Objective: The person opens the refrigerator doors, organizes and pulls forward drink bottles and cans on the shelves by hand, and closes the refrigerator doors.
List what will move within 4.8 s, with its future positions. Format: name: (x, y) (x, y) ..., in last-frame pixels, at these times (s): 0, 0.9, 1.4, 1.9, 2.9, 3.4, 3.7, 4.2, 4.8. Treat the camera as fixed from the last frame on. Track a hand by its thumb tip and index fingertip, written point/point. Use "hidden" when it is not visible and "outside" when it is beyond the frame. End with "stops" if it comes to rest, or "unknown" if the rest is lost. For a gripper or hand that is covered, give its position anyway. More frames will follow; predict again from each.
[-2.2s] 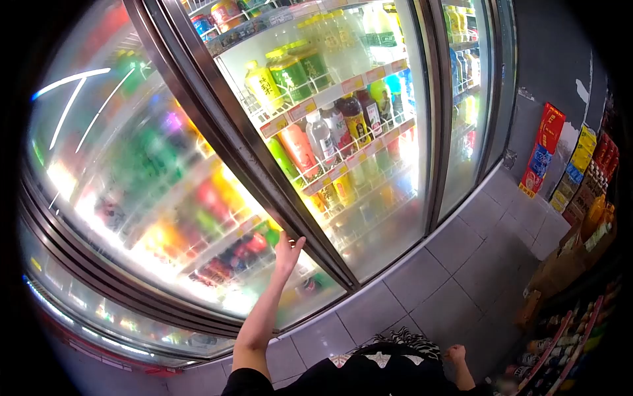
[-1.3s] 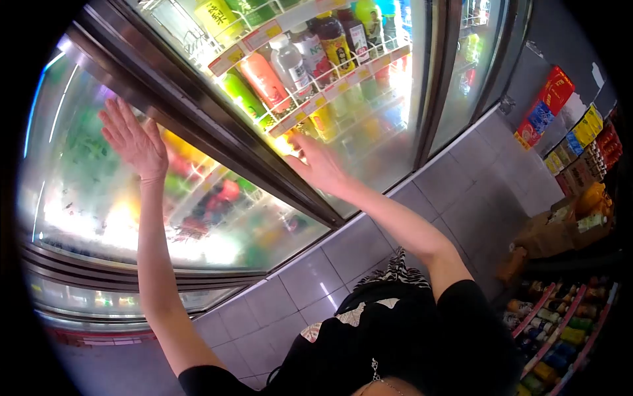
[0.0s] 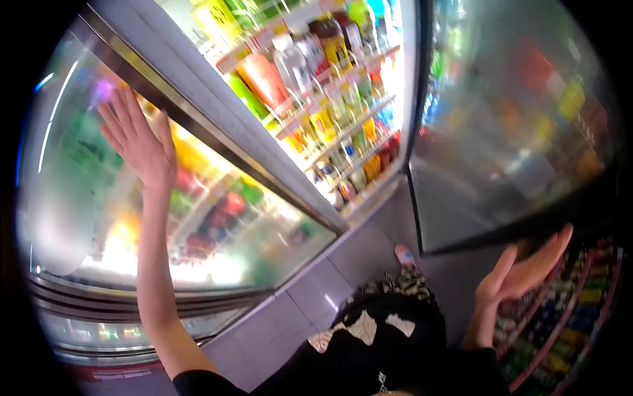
fogged glass refrigerator door: (509, 124) outside outside outside (499, 133) (510, 107) (519, 54) (504, 62) (515, 80)
left hand: (165, 108)/(128, 85) (160, 117)/(125, 98) (158, 117)/(125, 97) (164, 111)/(139, 85) (172, 114)/(143, 85) (287, 162)/(274, 131) (427, 202)/(420, 188) (537, 179)/(530, 182) (557, 156)/(551, 159)
right hand: (522, 243)/(569, 232) (188, 6)/(187, 5) (202, 2)/(193, 5) (255, 27)/(265, 15) (464, 205)/(463, 201) (502, 211)/(500, 203) (516, 213)/(513, 204) unknown

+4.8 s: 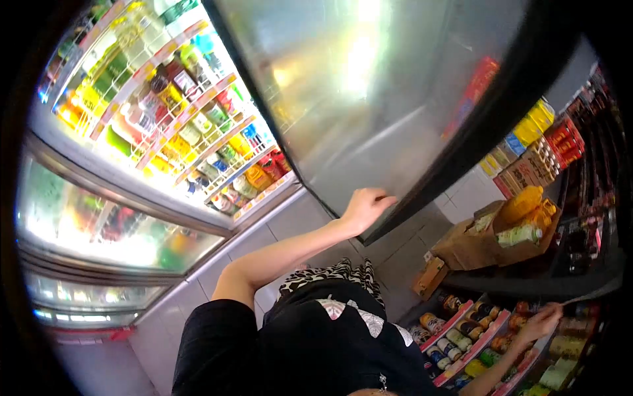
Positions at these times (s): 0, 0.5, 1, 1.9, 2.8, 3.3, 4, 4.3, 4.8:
fogged glass refrigerator door: (371, 89) (299, 147) stops
thin white hooked rod: (591, 295) (326, 214) (260, 155) (244, 136) hidden hidden (248, 143) (247, 143) (261, 165)
left hand: (394, 199)/(387, 201) (313, 225)/(313, 227) (286, 234)/(287, 235) (287, 256)/(286, 256) (285, 264)/(284, 264) (285, 262)/(284, 261) (286, 258)/(284, 259) (289, 264)/(285, 265) (286, 251)/(285, 252)
right hand: (550, 307)/(554, 302) (352, 243)/(352, 244) (279, 171)/(277, 168) (255, 146)/(253, 145) (239, 130)/(240, 133) (244, 137)/(245, 137) (249, 143)/(249, 146) (248, 145)/(245, 148) (279, 186)/(277, 187)

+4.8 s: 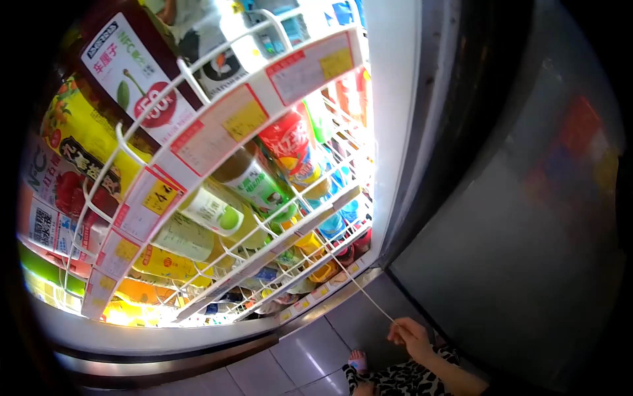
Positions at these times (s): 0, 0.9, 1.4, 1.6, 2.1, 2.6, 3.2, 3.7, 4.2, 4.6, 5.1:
thin white hooked rod: (354, 280) (393, 253) (399, 226) (375, 200) (319, 136) (323, 148) (328, 164) (347, 179) (383, 223) (408, 270) (429, 311)
bright green soda bottle: (318, 121) (318, 121) (318, 121) (318, 121) (318, 121) hidden hidden hidden (334, 119) (333, 136) (333, 136)
left hand: (379, 382)/(374, 381) (405, 240)/(416, 265) (359, 199)/(377, 199) (358, 268)/(369, 267) (365, 382)/(364, 383) (362, 394)/(362, 393) (350, 347)/(350, 342) (355, 114)/(350, 121) (377, 129)/(345, 92) (385, 192)/(345, 143) (411, 273)/(399, 259)
right hand: (399, 326)/(393, 328) (445, 345)/(438, 339) (451, 287)/(439, 275) (414, 243)/(398, 231) (326, 140)/(315, 142) (312, 115)/(308, 116) (342, 183)/(332, 166) (355, 200)/(349, 184) (394, 252)/(390, 223) (384, 229)/(383, 219) (450, 348)/(451, 342)

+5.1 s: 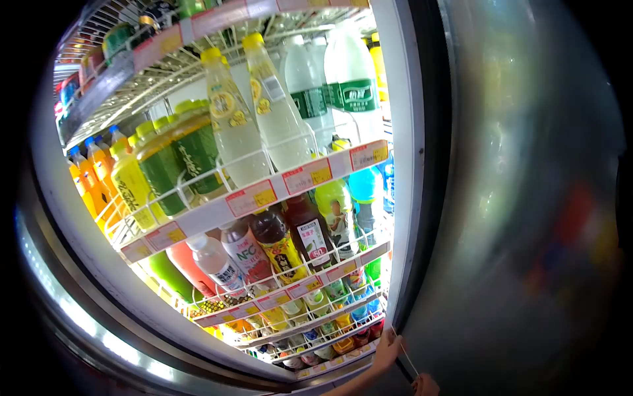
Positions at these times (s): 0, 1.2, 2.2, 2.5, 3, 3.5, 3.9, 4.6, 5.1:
fogged glass refrigerator door: (524, 198) (524, 198) (491, 325) (458, 343) (276, 283) stops
thin white hooked rod: (407, 356) outside outside outside outside outside outside (524, 366) (546, 326)
left hand: (399, 334)/(394, 329) outside unknown
right hand: (418, 381)/(419, 377) outside outside outside unknown

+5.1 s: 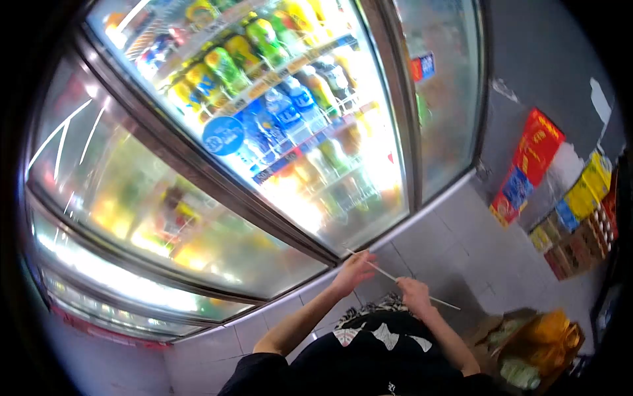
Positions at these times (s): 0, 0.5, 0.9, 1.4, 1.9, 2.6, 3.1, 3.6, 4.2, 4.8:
glass refrigerator door with round blue sticker: (277, 119) (277, 119) (273, 93) (277, 89) (307, 91) (499, 150) (422, 185) stops
thin white hooked rod: (398, 281) (360, 276) (406, 290) (414, 315) (410, 298) (403, 265) (389, 193) (363, 180) (345, 150) (344, 149)
left hand: (359, 255)/(368, 256) (288, 226)/(299, 234) (254, 206)/(252, 199) (261, 202)/(259, 200) (353, 296)/(347, 290) (441, 324)/(446, 316) (357, 291)/(355, 289) (376, 307)/(377, 302) stops
right hand: (403, 286)/(402, 283) (420, 303)/(417, 299) (431, 316)/(432, 316) (425, 335)/(427, 333) (426, 344)/(428, 343) (427, 297)/(430, 288) (403, 210)/(401, 204) (391, 202)/(388, 195) (359, 163)/(356, 160) (339, 142)/(342, 144)

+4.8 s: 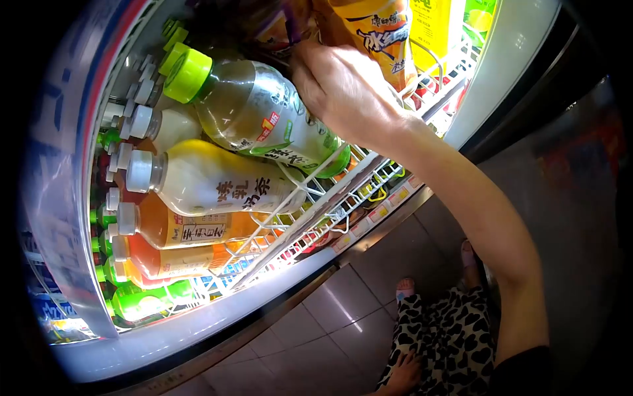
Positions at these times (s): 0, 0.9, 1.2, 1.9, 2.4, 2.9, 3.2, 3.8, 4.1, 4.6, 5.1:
thin white hooked rod: (328, 105) (318, 103) (337, 125) (381, 181) (409, 219) (474, 322) hidden hidden hidden hidden hidden
purple-capped tea bottle: (282, 22) (282, 31) (269, 12) (326, 47) (349, 93) (349, 93) (349, 93) (349, 93) hidden hidden hidden
left hand: (420, 374)/(419, 368) (383, 145)/(303, 75) (381, 20)/outside (474, 120)/(377, 9) (455, 213)/(369, 160) unknown
right hand: (300, 72)/(313, 79) (340, 157)/(347, 140) (363, 167)/(362, 146) (408, 232)/(413, 223) (449, 277)/(444, 267) (488, 329)/(486, 324) (558, 368)/(565, 347) unknown

